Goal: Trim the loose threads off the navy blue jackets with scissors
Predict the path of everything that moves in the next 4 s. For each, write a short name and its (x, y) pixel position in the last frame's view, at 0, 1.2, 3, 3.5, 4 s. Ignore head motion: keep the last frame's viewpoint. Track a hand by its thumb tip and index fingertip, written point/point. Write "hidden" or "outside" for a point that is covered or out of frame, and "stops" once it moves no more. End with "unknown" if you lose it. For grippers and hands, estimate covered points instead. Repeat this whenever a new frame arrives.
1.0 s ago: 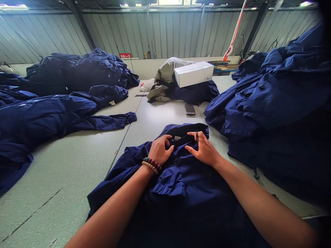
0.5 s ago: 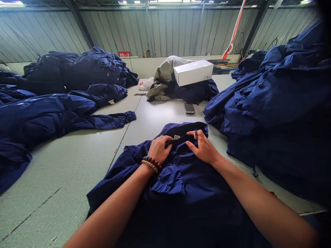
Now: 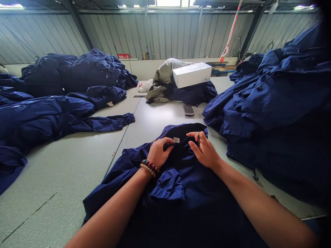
navy blue jacket: (176, 186) (179, 192) (174, 186) stops
small black thread scissors: (199, 138) (211, 133) (213, 129) (215, 131) (219, 133)
left hand: (173, 146)/(174, 143) (171, 141)/(171, 137) (146, 132)/(150, 138) (148, 134)/(148, 135) (141, 137)/(145, 134)
right hand: (190, 142)/(193, 139) (198, 136)/(206, 136) (208, 132)/(208, 131) (202, 134)/(211, 134) (201, 132)/(215, 132)

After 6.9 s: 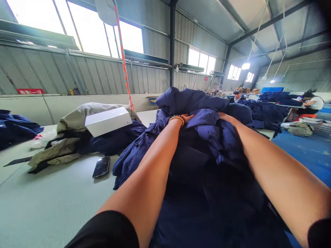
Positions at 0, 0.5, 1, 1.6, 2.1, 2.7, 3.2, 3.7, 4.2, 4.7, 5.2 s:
navy blue jacket: hidden (199, 157) (179, 184) hidden hidden hidden hidden hidden hidden hidden hidden

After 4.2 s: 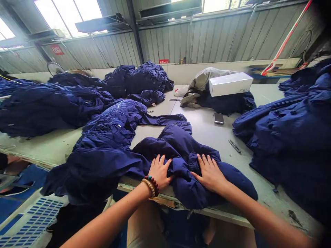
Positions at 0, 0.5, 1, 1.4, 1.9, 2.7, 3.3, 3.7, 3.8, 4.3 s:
navy blue jacket: (184, 160) (179, 152) (185, 158) (186, 154) (188, 154) (191, 153) stops
bunch of navy blue jackets: (103, 145) (103, 145) (103, 145) (103, 145) (106, 142) (102, 139) (97, 134) (95, 132) (94, 134) (104, 128)
left hand: (175, 176)/(171, 159) (228, 195)/(210, 169) (170, 152)/(166, 140) (195, 182)/(186, 163) (132, 144)/(128, 133) (117, 132)/(107, 124) (115, 131)/(106, 124) (113, 130)/(104, 124) (112, 131)/(104, 125) (147, 154)/(148, 142)
right hand: (192, 170)/(198, 154) (182, 137)/(177, 128) (197, 161)/(202, 147) (201, 147)/(202, 136) unknown

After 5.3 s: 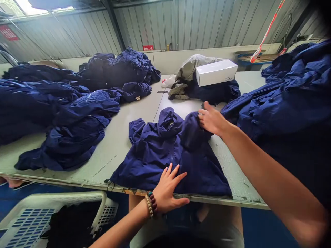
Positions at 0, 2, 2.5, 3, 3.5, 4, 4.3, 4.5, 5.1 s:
navy blue jacket: (173, 155) (181, 145) (181, 145) (181, 145) (181, 145) (183, 147) (185, 152) (185, 151) (184, 148)
small black thread scissors: (222, 136) (222, 136) (227, 143) (228, 152) (239, 155) (240, 175) (254, 172) (255, 165) (244, 162)
left hand: (187, 204)/(187, 175) (181, 191)/(193, 184) (176, 213)/(183, 189) unknown
right hand: (206, 103)/(192, 111) (228, 147)/(227, 142) (234, 145)/(233, 145) (232, 156)/(231, 152) (241, 158)/(240, 156) (230, 176)/(232, 164) (241, 169)/(241, 167) (241, 162)/(242, 164) (233, 160)/(238, 157)

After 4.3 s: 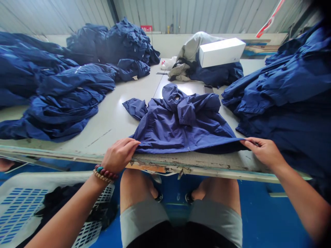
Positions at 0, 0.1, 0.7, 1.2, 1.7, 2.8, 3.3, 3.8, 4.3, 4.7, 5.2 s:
navy blue jacket: (184, 126) (183, 125) (183, 123) (182, 124) (183, 124) (184, 120) (185, 117) stops
small black thread scissors: (254, 143) (255, 137) (244, 135) (241, 137) (246, 137) (215, 105) (204, 122) (197, 128) (197, 128) (196, 128) (203, 124)
left hand: (137, 146)/(141, 144) (143, 148)/(144, 141) (142, 125)/(140, 129) (143, 127)/(146, 130) (140, 132)/(145, 132) (190, 129)/(189, 127) (191, 123)/(189, 125) (191, 123)/(189, 124) (191, 123)/(189, 123) (191, 124)/(190, 123) (189, 121)/(187, 119)
right hand: (241, 142)/(240, 142) (241, 135)/(242, 139) (233, 134)/(238, 133) (230, 136)/(235, 136) (234, 134)/(236, 134) (210, 109)/(210, 110) (201, 128)/(198, 125) (198, 131)/(195, 128) (197, 132)/(194, 128) (198, 132)/(194, 128) (200, 130)/(199, 122)

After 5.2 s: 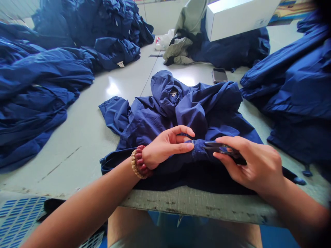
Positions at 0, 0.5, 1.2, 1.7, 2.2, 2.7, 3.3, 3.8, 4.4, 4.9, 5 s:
right hand: (216, 154)/(215, 143) (217, 161)/(216, 150) (214, 157)/(212, 150) stops

